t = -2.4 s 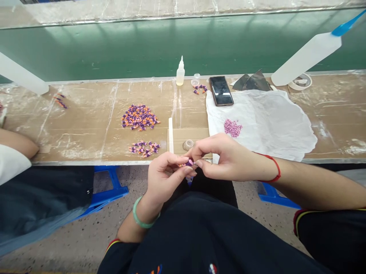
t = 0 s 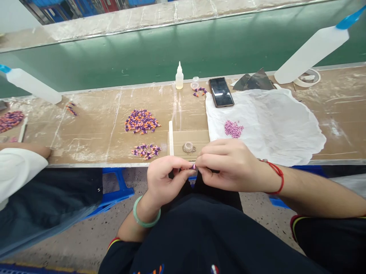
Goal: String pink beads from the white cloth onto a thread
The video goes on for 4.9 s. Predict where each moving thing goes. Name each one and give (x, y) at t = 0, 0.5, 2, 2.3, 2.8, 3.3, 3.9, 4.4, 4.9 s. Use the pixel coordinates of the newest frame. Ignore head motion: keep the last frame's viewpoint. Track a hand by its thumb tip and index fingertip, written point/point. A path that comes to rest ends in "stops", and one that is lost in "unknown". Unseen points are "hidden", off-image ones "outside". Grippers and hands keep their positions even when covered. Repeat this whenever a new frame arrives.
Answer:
small purple and orange piece: hidden hidden (195, 167) (214, 163) (234, 169) (229, 167) (226, 166) (223, 164) (222, 166)
left hand: (195, 169)/(194, 170) (144, 141)/(145, 141) (197, 161)/(191, 169) (220, 158)/(214, 162) (235, 165)/(237, 148) (233, 161)/(230, 157) (233, 158)/(221, 162) (228, 156)/(217, 162) (225, 159)/(216, 165)
right hand: (200, 161)/(204, 175) (225, 146)/(225, 152) (239, 139)/(241, 141) (243, 138)/(245, 143) (238, 148)/(241, 154) (237, 151)/(231, 153) (229, 158)/(226, 161) (228, 157)/(224, 158) (225, 161)/(228, 166)

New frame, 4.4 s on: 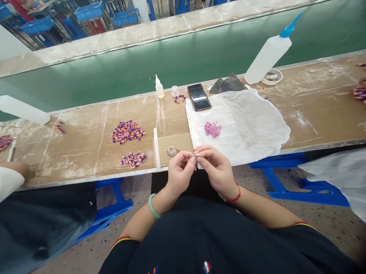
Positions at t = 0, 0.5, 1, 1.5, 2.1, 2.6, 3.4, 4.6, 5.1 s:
small purple and orange piece: (197, 164) (197, 166) (179, 165) (164, 169) (163, 166) (156, 166) (161, 170) hidden hidden
left hand: (198, 156)/(193, 163) (198, 160)/(192, 166) (180, 164)/(176, 166) (166, 170)/(163, 170) (165, 168)/(162, 168) (155, 170)/(158, 167) (162, 174)/(160, 172) (142, 153)/(143, 152) (139, 144)/(141, 142)
right hand: (200, 157)/(197, 158) (199, 161)/(201, 166) (188, 154)/(191, 159) (177, 148)/(180, 151) (177, 149)/(180, 151) (162, 164)/(167, 167) (169, 167)/(169, 174) (207, 138)/(207, 139) (215, 135)/(215, 135)

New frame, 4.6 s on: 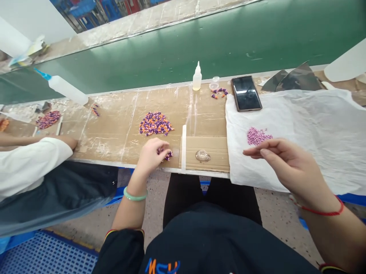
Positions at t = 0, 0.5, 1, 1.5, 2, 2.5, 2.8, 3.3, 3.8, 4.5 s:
small purple and orange piece: hidden hidden (180, 145) (197, 166) (200, 174) (214, 180) (223, 183) (242, 190) hidden hidden
left hand: (168, 149)/(169, 148) (165, 137)/(167, 136) (182, 146)/(179, 144) (198, 163)/(195, 160) (201, 171)/(197, 172) (218, 174)/(214, 178) (260, 187)/(260, 163) (252, 180)/(249, 171) (239, 170)/(228, 173) (232, 173)/(222, 178)
right hand: (259, 151)/(256, 150) (272, 148)/(268, 148) (298, 146)/(294, 145) (265, 151)/(263, 153) (269, 152)/(266, 155) (264, 154)/(265, 158) (264, 166)/(264, 170) (258, 168)/(256, 173) (239, 172)/(236, 171) (237, 179)/(240, 185)

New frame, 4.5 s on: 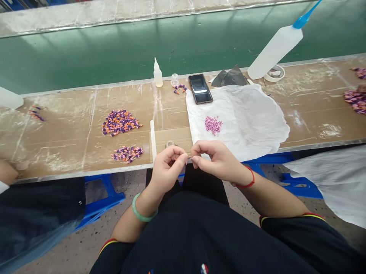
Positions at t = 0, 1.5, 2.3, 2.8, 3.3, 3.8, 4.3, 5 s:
small purple and orange piece: hidden (158, 158) (166, 167) (166, 170) (169, 170) (174, 170) (151, 155) hidden
left hand: (189, 155)/(184, 162) (156, 159)/(155, 162) (166, 172)/(161, 172) (167, 173)/(161, 174) (169, 173)/(171, 174) (172, 171)/(173, 173) (151, 155)/(152, 157) (130, 130)/(136, 127)
right hand: (195, 159)/(197, 164) (167, 150)/(173, 155) (173, 166)/(174, 174) (172, 167)/(176, 177) (180, 166)/(172, 174) (181, 165)/(180, 175) (185, 154)/(184, 159) (232, 132)/(229, 137)

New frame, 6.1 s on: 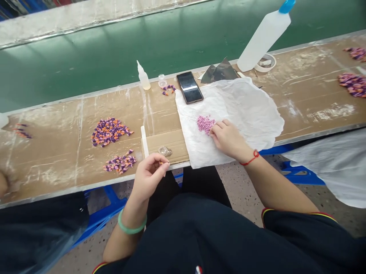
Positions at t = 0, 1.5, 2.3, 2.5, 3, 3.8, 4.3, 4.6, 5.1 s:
small purple and orange piece: hidden hidden hidden (157, 172) (152, 172) (148, 169) (148, 174) stops
left hand: (172, 163)/(167, 165) (183, 164)/(184, 171) (174, 169)/(171, 169) (161, 172)/(159, 170) (155, 174)/(153, 173) (149, 171)/(149, 168) (149, 181)/(147, 176) (151, 180)/(150, 176) (151, 180)/(147, 178)
right hand: (212, 134)/(211, 138) (186, 161)/(185, 162) (185, 166)/(188, 173) (173, 155)/(175, 160) (167, 149)/(171, 151) (165, 152)/(168, 155) (151, 174)/(157, 176) (154, 174)/(157, 177) (157, 175)/(157, 181)

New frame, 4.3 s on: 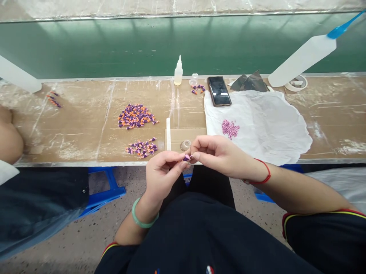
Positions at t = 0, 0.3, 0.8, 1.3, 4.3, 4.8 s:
left hand: (190, 163)/(186, 160) (190, 163)/(188, 160) (191, 163)/(188, 160) (191, 161)/(186, 158) (180, 174)/(176, 165) (180, 168)/(174, 170)
right hand: (190, 158)/(195, 161) (193, 159)/(195, 162) (197, 159)/(197, 165) (198, 156)/(195, 159) unknown

